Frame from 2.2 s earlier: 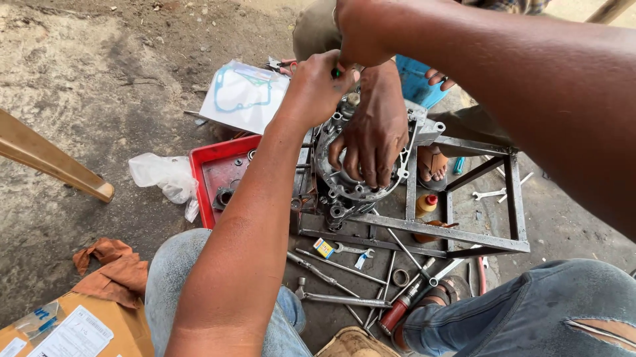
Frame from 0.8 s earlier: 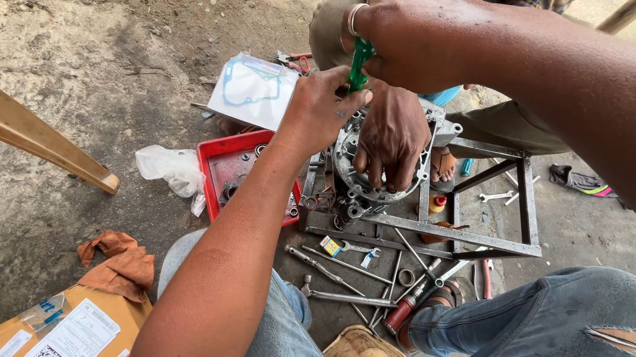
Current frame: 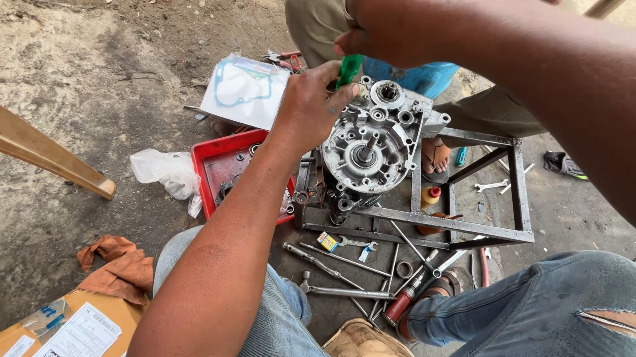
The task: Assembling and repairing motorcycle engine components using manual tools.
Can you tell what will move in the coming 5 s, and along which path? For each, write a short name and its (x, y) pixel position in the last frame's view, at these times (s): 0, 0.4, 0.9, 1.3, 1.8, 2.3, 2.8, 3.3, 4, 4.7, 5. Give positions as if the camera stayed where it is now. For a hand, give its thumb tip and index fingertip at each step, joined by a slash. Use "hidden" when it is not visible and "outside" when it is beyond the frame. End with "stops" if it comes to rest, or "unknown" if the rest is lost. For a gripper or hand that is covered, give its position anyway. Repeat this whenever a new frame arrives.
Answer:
green-handled screwdriver: (348, 71) (342, 74) (342, 71) (346, 70) (346, 73) (341, 77) (340, 69) (345, 69) (339, 65) (336, 79) (334, 79)
right hand: (343, 52)/(371, 43) (339, 56)/(376, 43) (336, 57)/(359, 42) (344, 67)/(359, 41) (341, 62)/(364, 39) (335, 58)/(364, 50) (346, 57)/(349, 44) (341, 51)/(348, 43) (363, 62)/(354, 41) (335, 66)/(357, 60) (335, 66)/(353, 55)

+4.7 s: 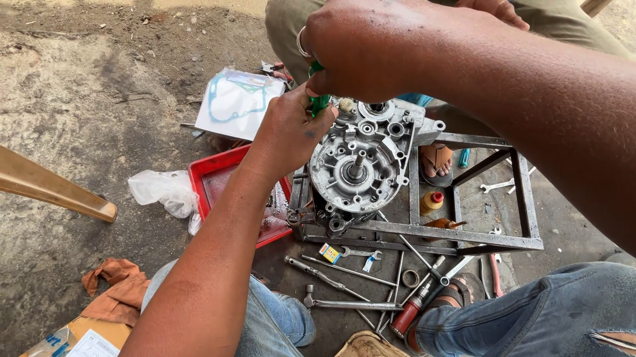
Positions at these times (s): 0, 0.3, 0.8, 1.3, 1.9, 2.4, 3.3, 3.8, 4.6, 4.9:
green-handled screwdriver: (318, 97) (317, 97) (322, 95) (324, 87) (324, 92) (323, 94) (315, 100) (319, 97) (333, 82) (335, 81)
left hand: (334, 108)/(337, 87) (335, 107)/(337, 93) (338, 108)/(330, 102) (340, 107)/(331, 105) (339, 107)/(333, 102) (342, 108)/(330, 111) (337, 114)/(331, 111) (339, 111)/(334, 101) (351, 100)/(345, 97) (352, 101)/(346, 98)
right hand: (315, 84)/(338, 77) (315, 84)/(334, 72) (313, 81)/(351, 63) (321, 84)/(347, 58) (317, 88)/(343, 70) (336, 94)/(335, 67) (343, 106)/(306, 79) (332, 89)/(330, 73) (358, 77)/(338, 60) (347, 74)/(339, 48)

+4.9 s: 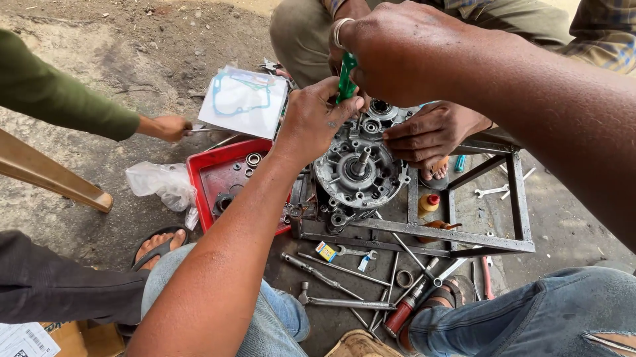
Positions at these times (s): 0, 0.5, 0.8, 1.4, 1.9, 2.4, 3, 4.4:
green-handled screwdriver: (346, 81) (350, 85) (348, 84) (346, 88) (347, 85) (351, 90) (352, 90) (359, 86)
right hand: (358, 75)/(352, 49) (342, 67)/(379, 58) (343, 73)/(377, 52) (342, 74)/(367, 60) (342, 77)/(353, 61) (347, 77)/(368, 63) (354, 79)/(377, 68) (356, 97)/(357, 60)

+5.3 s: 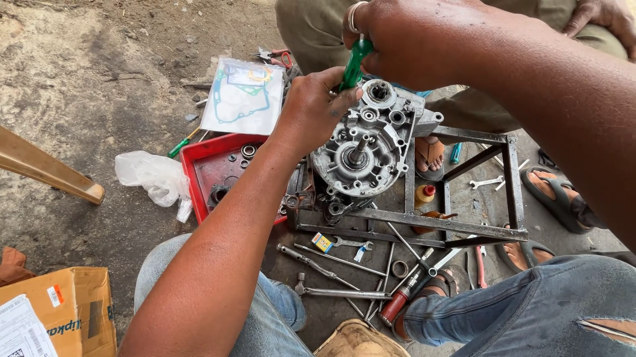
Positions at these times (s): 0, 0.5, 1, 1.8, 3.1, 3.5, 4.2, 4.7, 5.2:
green-handled screwdriver: (354, 68) (357, 68) (351, 75) (353, 77) (359, 80) (353, 73) (351, 74) (336, 90) (356, 84)
left hand: (362, 91)/(359, 80) (362, 89)/(354, 85) (363, 87)/(353, 90) (367, 89)/(358, 83) (362, 93)/(352, 87) (363, 87)/(354, 81) (363, 90)/(358, 82) (361, 91)/(356, 81) (369, 98)/(362, 96)
right hand: (366, 73)/(359, 39) (356, 73)/(367, 37) (346, 64)/(378, 48) (356, 60)/(383, 44) (349, 62)/(379, 51) (362, 82)/(369, 64) (369, 85)/(368, 65) (342, 85)/(367, 64) (390, 77)/(348, 72)

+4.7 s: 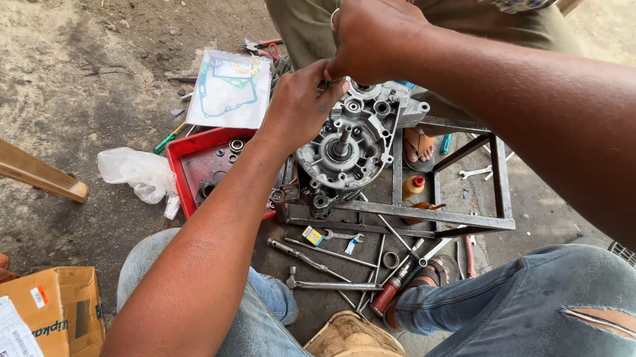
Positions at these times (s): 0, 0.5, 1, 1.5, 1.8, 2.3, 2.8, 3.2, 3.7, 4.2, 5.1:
green-handled screwdriver: (326, 81) (345, 74) (347, 74) (354, 65) (351, 71) (354, 69) (353, 73) (348, 66) (348, 69) (356, 68) (350, 74)
left hand: (350, 82)/(345, 72) (359, 88)/(352, 87) (359, 90)/(352, 88) (359, 84)/(349, 84) (359, 84)/(352, 83) (359, 85)/(351, 87) (359, 89)/(348, 86) (360, 85)/(351, 81) (359, 85)/(346, 87) (362, 84)/(347, 85) (360, 90)/(349, 91)
right hand: (332, 76)/(356, 54) (379, 66)/(337, 63) (378, 68)/(343, 63) (351, 52)/(375, 44) (349, 59)/(375, 40) (349, 56)/(375, 38) (350, 57)/(377, 42) (340, 52)/(369, 35) (343, 52)/(377, 40) (351, 55)/(371, 41) (349, 60)/(375, 47)

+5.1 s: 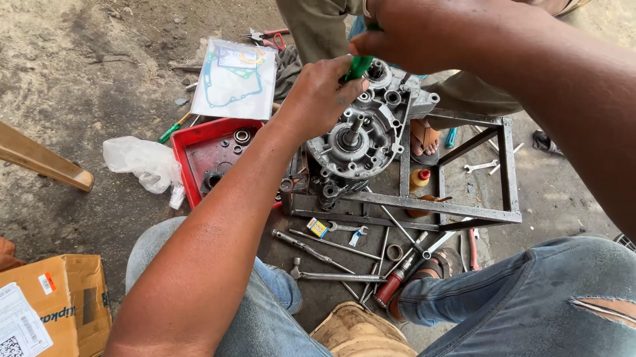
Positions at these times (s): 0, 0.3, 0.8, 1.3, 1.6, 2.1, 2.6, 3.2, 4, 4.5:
left hand: (367, 82)/(356, 83) (369, 82)/(355, 82) (368, 85)/(355, 80) (371, 84)/(357, 74) (369, 88)/(355, 83) (369, 83)/(359, 78) (369, 83)/(359, 67) (370, 86)/(365, 77) stops
right hand: (358, 50)/(384, 39) (357, 49)/(389, 41) (356, 59)/(373, 35) (356, 53)/(387, 41) (358, 54)/(389, 40) (373, 73)/(372, 46) (357, 59)/(397, 58) (370, 85)/(358, 57) (376, 83)/(384, 61) (376, 81)/(386, 61)

